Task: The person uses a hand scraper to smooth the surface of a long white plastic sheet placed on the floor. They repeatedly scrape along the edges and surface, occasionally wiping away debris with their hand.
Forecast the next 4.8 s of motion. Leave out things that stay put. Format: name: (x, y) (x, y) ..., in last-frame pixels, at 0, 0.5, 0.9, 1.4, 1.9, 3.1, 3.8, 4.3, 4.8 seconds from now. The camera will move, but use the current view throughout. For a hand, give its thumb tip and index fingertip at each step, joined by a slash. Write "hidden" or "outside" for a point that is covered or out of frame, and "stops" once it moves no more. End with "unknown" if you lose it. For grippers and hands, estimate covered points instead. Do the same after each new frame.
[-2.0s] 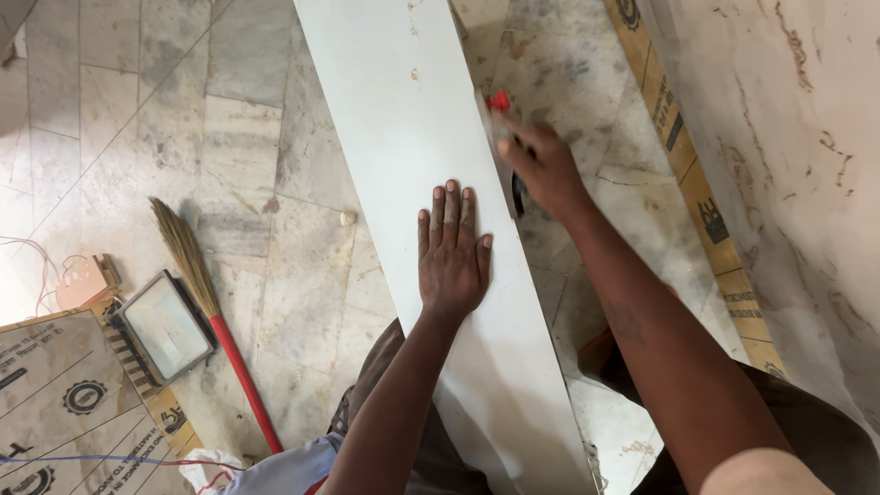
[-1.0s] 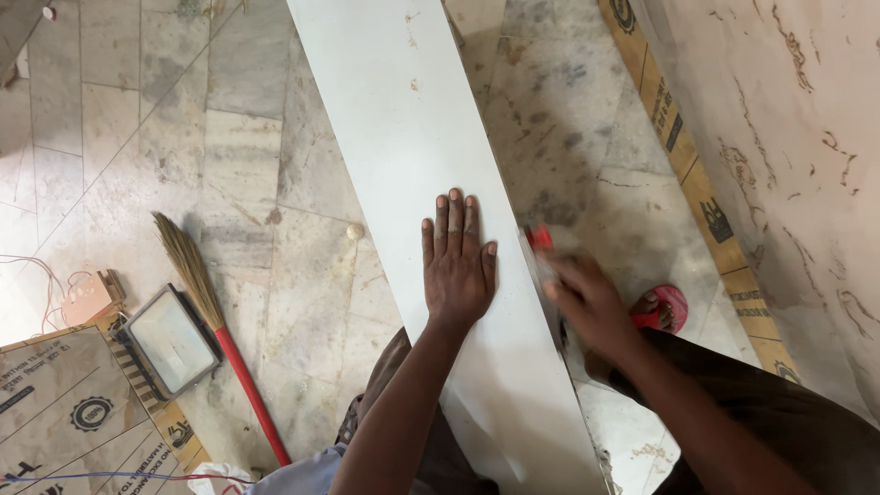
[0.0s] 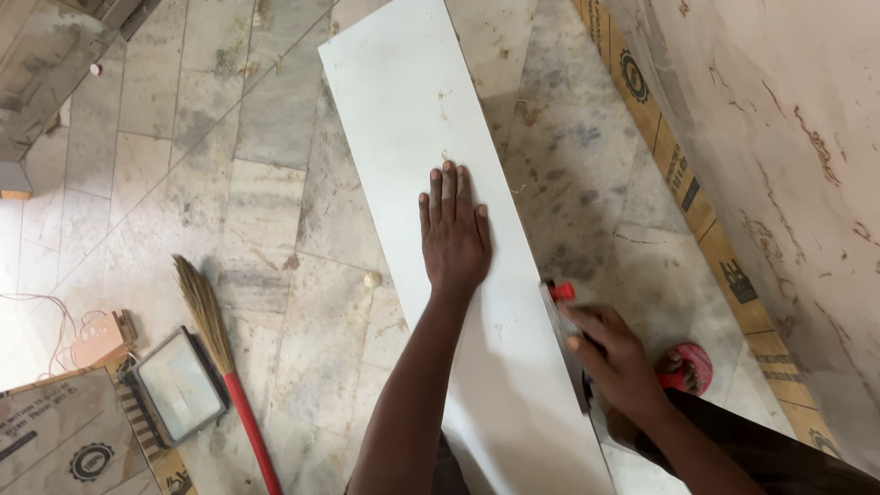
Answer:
hand plane scraper with red knob: (569, 344) (490, 140) (542, 285) (462, 82) (497, 137) (448, 14) (456, 21) (448, 4) (499, 121)
left hand: (478, 207)/(457, 169) (478, 222)/(457, 186) (457, 167)/(448, 130) (450, 159)/(437, 123) (442, 105)/(423, 70) stops
right hand: (571, 345)/(562, 310) (489, 125)/(484, 98) (542, 278)/(536, 247) (456, 64)/(454, 44) (496, 123)/(491, 100) outside (455, 4)/outside outside (497, 111)/(495, 92)

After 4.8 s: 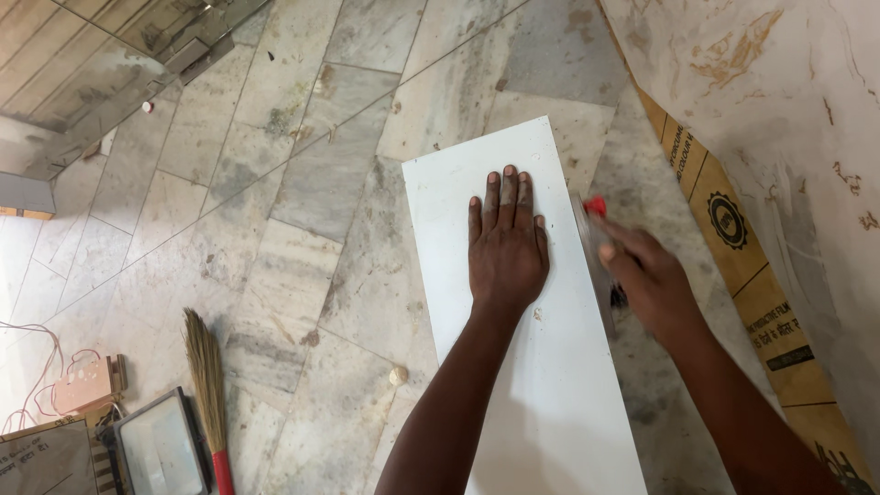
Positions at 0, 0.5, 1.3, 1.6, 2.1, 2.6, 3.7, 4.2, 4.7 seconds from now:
hand plane scraper with red knob: (600, 258) (584, 202) (588, 228) (631, 435) (574, 196) (585, 207) (567, 134) (568, 145) (571, 157)
right hand: (604, 251)/(598, 223) (586, 179)/(584, 157) (592, 211)/(589, 184) (640, 418)/(631, 381) (580, 183)/(573, 153) (589, 190)/(590, 170) (570, 119)/(560, 96) (574, 121)/(567, 98) (580, 142)/(574, 124)

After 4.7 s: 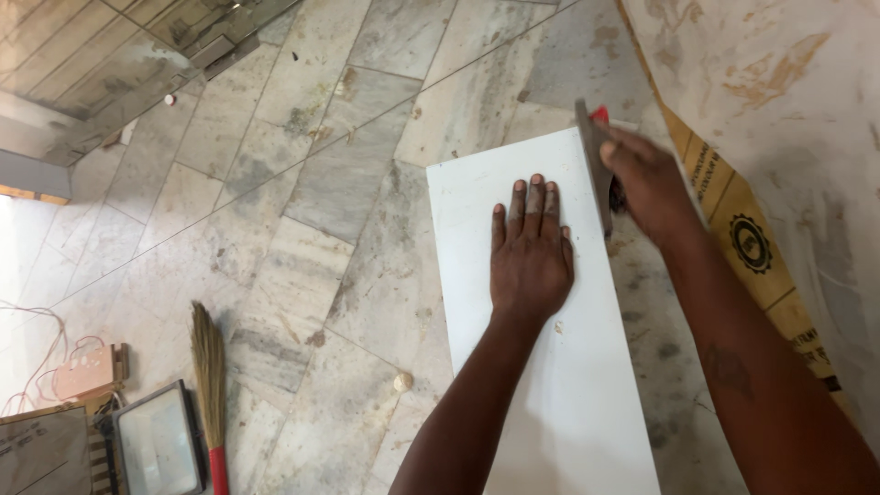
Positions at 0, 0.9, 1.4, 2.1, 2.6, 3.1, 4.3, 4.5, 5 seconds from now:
hand plane scraper with red knob: (598, 165) (579, 108) (725, 440) (537, 494) (535, 487) (533, 479) outside outside outside
left hand: (564, 229)/(548, 185) (558, 225)/(541, 181) (552, 238)/(536, 196) (556, 136)/(509, 141) outside/(549, 8) (564, 95)/(569, 97) (627, 392)/(648, 374) (622, 378)/(616, 372) outside/(641, 487)
right hand: (609, 149)/(603, 131) (582, 86)/(572, 65) (776, 414)/(715, 396) outside/(560, 477) unknown

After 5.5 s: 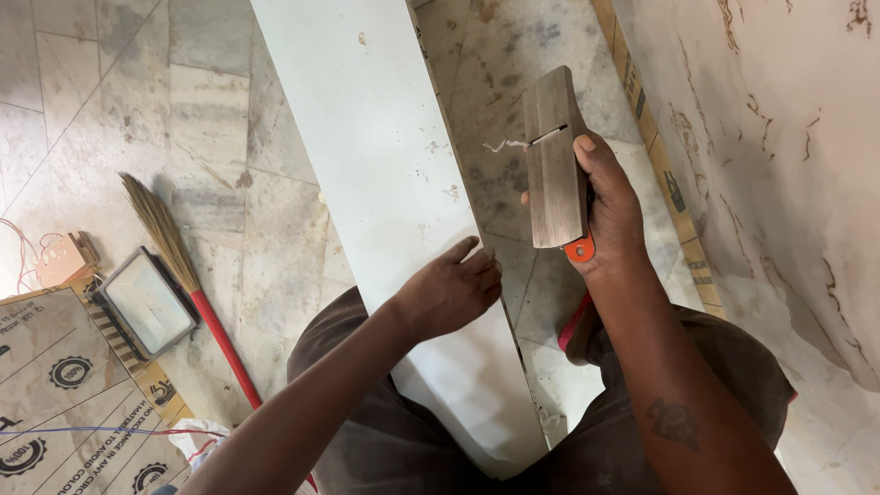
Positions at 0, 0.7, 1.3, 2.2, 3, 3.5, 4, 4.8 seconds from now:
hand plane scraper with red knob: (555, 161) (554, 171) (533, 242) (542, 374) (535, 370) (529, 372) (482, 265) (482, 259)
left hand: (484, 295)/(486, 284) (497, 322)/(495, 318) (485, 329)/(502, 312) (415, 320)/(421, 317) (443, 332)/(420, 299) (496, 378)/(467, 291) stops
right hand: (588, 140)/(556, 135) (582, 151)/(554, 145) (545, 229)/(529, 211) (544, 377)/(536, 337) (535, 372)/(540, 336) (523, 371)/(529, 339) (475, 267)/(481, 244) (478, 261)/(484, 235)

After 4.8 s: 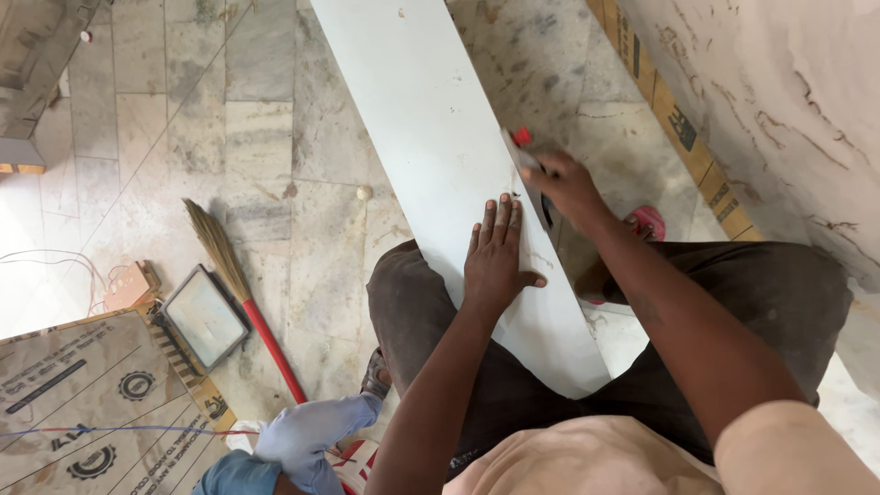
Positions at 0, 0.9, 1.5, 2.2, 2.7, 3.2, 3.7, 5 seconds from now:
hand plane scraper with red knob: (529, 179) (518, 136) (620, 201) (623, 215) (613, 220) (603, 218) (594, 228) (547, 221)
left hand: (545, 288)/(514, 204) (549, 288)/(515, 203) (544, 254)/(553, 247) (573, 316)/(578, 308) (526, 206)/(523, 208) (528, 205)/(531, 202) (526, 227)/(535, 218) (518, 244)/(476, 170)
right hand: (527, 174)/(529, 161) (511, 131)/(516, 117) (629, 193)/(618, 176) (623, 199)/(613, 187) (612, 202)/(604, 191) (603, 203)/(594, 193) (594, 209)/(586, 198) (544, 217)/(542, 198)

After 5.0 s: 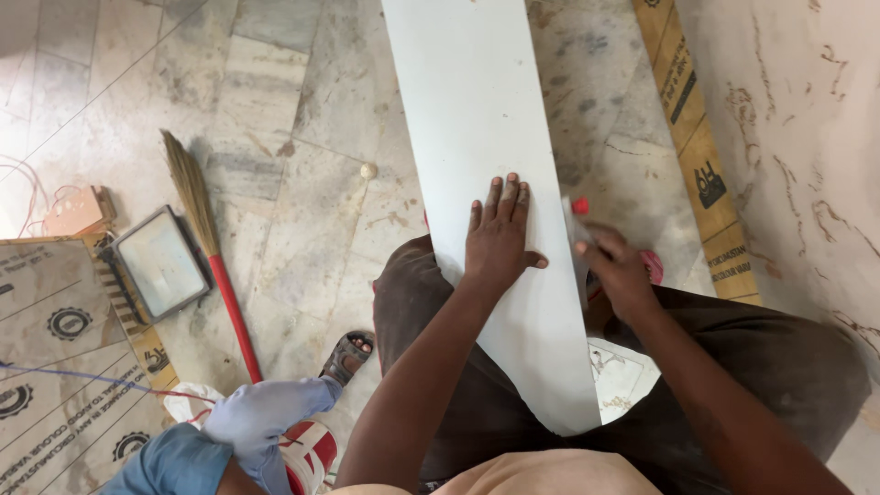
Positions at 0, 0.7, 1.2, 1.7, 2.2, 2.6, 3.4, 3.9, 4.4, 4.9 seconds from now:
hand plane scraper with red knob: (579, 250) (570, 202) (578, 231) (602, 193) (631, 227) (637, 213) (627, 246) (590, 261) (600, 246) (595, 247)
left hand: (546, 267)/(521, 183) (546, 271)/(523, 188) (551, 270)/(524, 187) (560, 276)/(559, 204) (556, 185)/(558, 187) (564, 157)/(566, 162) (559, 131)/(545, 116) (530, 2)/outside (527, 46)/(531, 48) (546, 62)/(554, 45)
right hand: (579, 246)/(577, 226) (572, 200)/(571, 184) (578, 226)/(579, 206) (608, 174)/(601, 169) (643, 213)/(629, 204) (650, 200)/(634, 191) (640, 222)/(626, 219) (609, 243)/(600, 254) (620, 235)/(605, 237) (617, 237)/(600, 239)

